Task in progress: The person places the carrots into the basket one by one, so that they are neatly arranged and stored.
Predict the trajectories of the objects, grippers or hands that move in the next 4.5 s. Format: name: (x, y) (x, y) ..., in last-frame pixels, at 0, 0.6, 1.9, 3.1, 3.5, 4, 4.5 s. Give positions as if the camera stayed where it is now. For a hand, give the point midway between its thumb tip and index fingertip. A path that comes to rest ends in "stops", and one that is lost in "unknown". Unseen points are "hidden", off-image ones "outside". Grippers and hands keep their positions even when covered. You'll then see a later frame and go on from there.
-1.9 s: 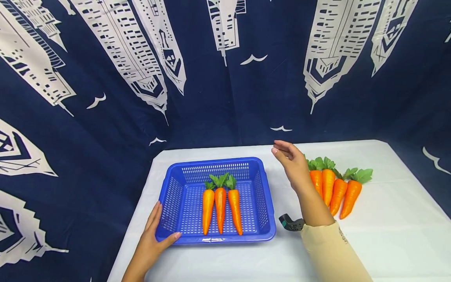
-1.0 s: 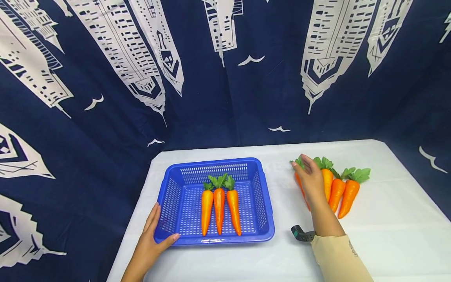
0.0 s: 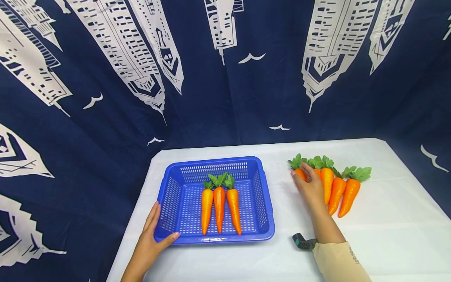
orange carrot with green leaves: (301, 183) (301, 183) (292, 182) (260, 162) (240, 168) (226, 180) (224, 191)
right hand: (303, 167) (298, 170) (296, 168) (263, 147) (242, 154) (228, 168) (226, 179)

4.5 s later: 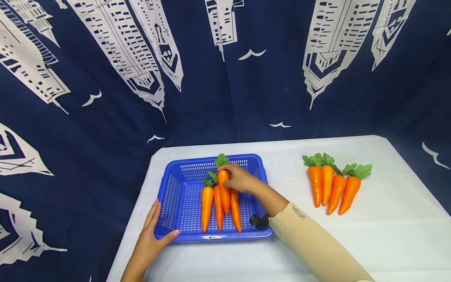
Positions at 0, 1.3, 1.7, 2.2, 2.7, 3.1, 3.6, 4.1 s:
orange carrot with green leaves: (224, 189) (228, 204) stops
right hand: (226, 177) (229, 192) (228, 187) (229, 172) (247, 153) (278, 144) (310, 148) (320, 159)

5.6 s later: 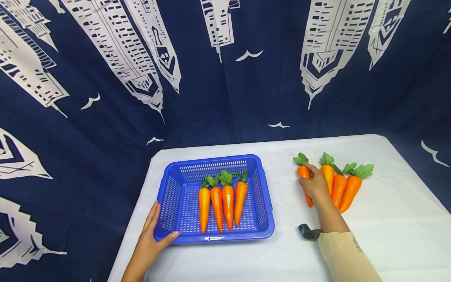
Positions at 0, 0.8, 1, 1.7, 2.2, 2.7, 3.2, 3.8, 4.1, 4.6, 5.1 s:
orange carrot with green leaves: (305, 183) (296, 174) (293, 170) (280, 166) (256, 168) (237, 168) (224, 174) (220, 185) (220, 191) (220, 195) (222, 203)
right hand: (308, 169) (304, 160) (302, 155) (287, 149) (262, 151) (240, 153) (228, 161) (221, 173) (221, 178) (221, 181) (223, 190)

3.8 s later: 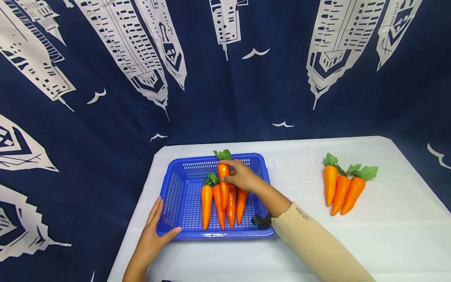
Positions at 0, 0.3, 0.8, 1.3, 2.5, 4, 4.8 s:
orange carrot with green leaves: (224, 183) (224, 189) (223, 193) (225, 201) stops
right hand: (225, 171) (224, 176) (224, 179) (226, 188) (228, 167) (303, 147) (336, 162)

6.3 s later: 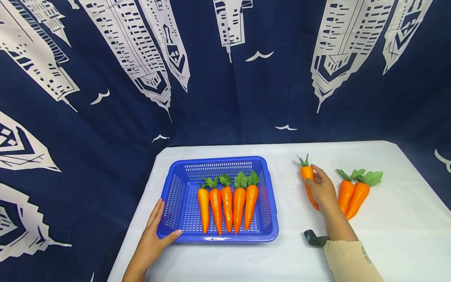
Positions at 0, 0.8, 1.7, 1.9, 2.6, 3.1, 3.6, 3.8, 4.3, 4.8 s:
yellow-orange carrot with green leaves: (309, 184) (304, 175) (286, 166) (281, 164) (256, 164) (240, 166) (225, 174) (223, 178) (223, 189) (219, 199)
right hand: (314, 171) (312, 159) (293, 149) (287, 147) (262, 149) (244, 152) (228, 160) (225, 164) (224, 175) (220, 185)

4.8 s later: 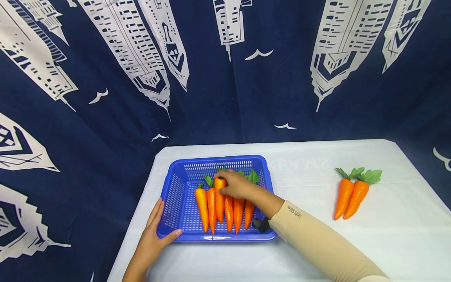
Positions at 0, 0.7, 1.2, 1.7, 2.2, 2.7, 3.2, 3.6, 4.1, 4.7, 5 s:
yellow-orange carrot with green leaves: (219, 198) (214, 205) stops
right hand: (220, 184) (217, 191) (219, 192) (219, 176) (239, 156) (291, 146) (329, 155) (340, 165) (350, 171) (342, 177) (339, 177)

